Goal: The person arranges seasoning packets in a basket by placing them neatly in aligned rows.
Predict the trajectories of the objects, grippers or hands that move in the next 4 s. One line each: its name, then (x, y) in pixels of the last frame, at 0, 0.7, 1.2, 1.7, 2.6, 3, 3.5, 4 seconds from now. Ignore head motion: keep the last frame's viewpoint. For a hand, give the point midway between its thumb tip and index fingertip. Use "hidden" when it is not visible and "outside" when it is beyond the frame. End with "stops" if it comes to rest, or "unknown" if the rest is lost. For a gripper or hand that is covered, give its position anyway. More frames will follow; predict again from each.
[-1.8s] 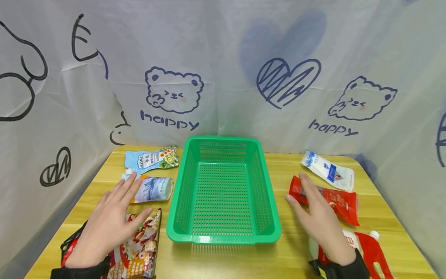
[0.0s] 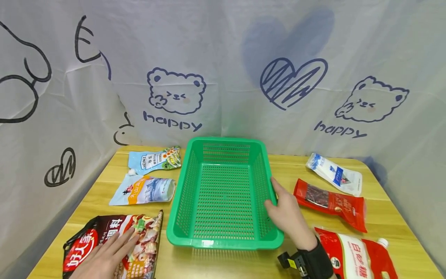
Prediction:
dark red fish seasoning packet: (114, 247) (114, 247) (112, 246) (105, 241) (143, 181) (166, 167) (178, 167) (188, 171)
left hand: (146, 250) (151, 248) (148, 248) (141, 241) (159, 180) (181, 167) (194, 166) (203, 170)
right hand: (266, 184) (266, 184) (266, 184) (266, 184) (266, 184) (267, 184) (276, 168) (242, 168)

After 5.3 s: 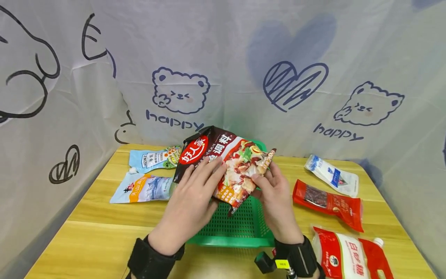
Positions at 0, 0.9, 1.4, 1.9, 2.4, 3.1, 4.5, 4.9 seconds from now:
dark red fish seasoning packet: (223, 164) (233, 153) (229, 152) (219, 154) (213, 153) (234, 166) (238, 177) (237, 178)
left hand: (219, 180) (205, 173) (205, 167) (202, 162) (196, 159) (207, 162) (210, 176) (209, 179)
right hand: (254, 162) (266, 159) (260, 161) (249, 165) (262, 159) (256, 165) (269, 165) (261, 169)

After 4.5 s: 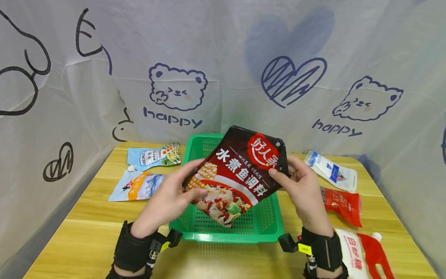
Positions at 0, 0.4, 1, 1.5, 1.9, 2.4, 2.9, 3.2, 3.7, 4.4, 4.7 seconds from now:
dark red fish seasoning packet: (236, 174) (235, 175) (232, 155) (232, 141) (228, 141) stops
left hand: (209, 173) (207, 176) (188, 167) (184, 176) stops
right hand: (268, 162) (260, 165) (255, 147) (248, 131) (240, 130) (235, 125) (241, 123) (253, 119) (288, 123) (316, 183) (321, 215)

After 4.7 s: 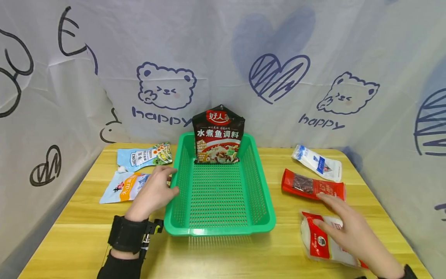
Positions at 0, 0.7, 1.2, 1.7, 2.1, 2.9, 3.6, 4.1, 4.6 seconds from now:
red and white sugar pouch: (337, 240) (337, 238) (337, 236) (336, 233) (331, 223) (316, 197) (272, 171) (247, 171) (239, 176)
right hand: (308, 205) (313, 239) (313, 235) (317, 229) (316, 221) (308, 199) (268, 170) (245, 167) (234, 173)

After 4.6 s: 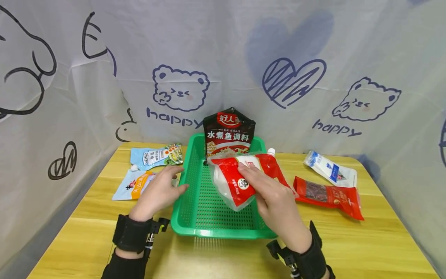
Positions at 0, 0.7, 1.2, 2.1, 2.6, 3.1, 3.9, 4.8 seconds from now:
red and white sugar pouch: (249, 179) (237, 185) (236, 185) (235, 165) (239, 165) (246, 165) (233, 185) (227, 183)
left hand: (187, 174) (210, 172) (210, 172) (200, 163) (204, 166) (212, 170) (217, 179) (214, 179)
right hand: (244, 177) (229, 186) (229, 187) (276, 156) (256, 164) (262, 165) (246, 174) (233, 154)

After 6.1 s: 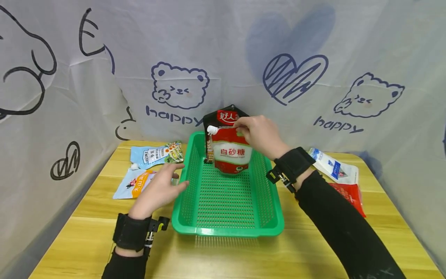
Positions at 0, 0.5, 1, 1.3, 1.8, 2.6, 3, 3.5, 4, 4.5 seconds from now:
narrow red spice packet: (343, 194) (343, 194) (343, 194) (343, 194) (343, 194) (343, 194) (343, 194) (343, 194) (330, 192) (331, 189)
right hand: (233, 130) (232, 129) (233, 131) (236, 128) (250, 123) (292, 140) (297, 166) (300, 186) (305, 186) (306, 180)

